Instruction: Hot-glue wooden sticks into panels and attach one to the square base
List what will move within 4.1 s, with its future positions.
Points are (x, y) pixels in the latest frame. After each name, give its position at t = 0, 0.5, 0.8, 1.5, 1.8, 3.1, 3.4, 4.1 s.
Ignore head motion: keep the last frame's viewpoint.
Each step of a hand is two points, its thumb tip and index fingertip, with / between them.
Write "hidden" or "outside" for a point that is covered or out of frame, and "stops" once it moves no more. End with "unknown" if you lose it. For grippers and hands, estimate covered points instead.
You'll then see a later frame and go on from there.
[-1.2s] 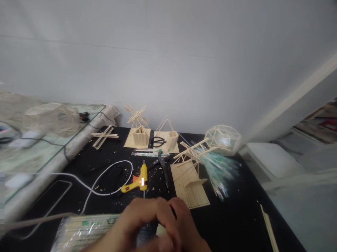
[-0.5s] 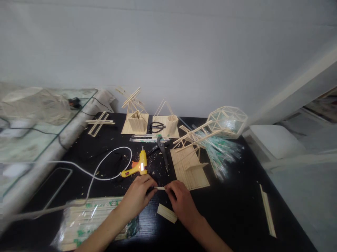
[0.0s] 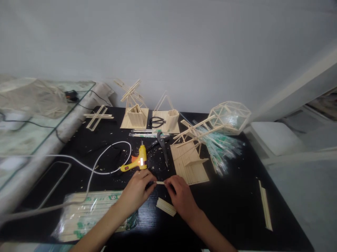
short wooden stick piece: (160, 183) (161, 182) (162, 182) (165, 183) (165, 183) (168, 184) (168, 178) (160, 176)
left hand: (154, 183)/(156, 184) (155, 183)/(157, 186) (158, 183)/(159, 186) (158, 182)/(159, 186) (157, 182)/(160, 186) (165, 185)/(164, 187) (166, 181)/(166, 182) (158, 172)/(157, 171)
right hand: (169, 184)/(166, 189) (168, 183)/(165, 189) (169, 183)/(165, 188) (174, 183)/(171, 182) (175, 183)/(172, 185) (174, 184)/(168, 186) (172, 182)/(168, 174) (159, 188)/(159, 179)

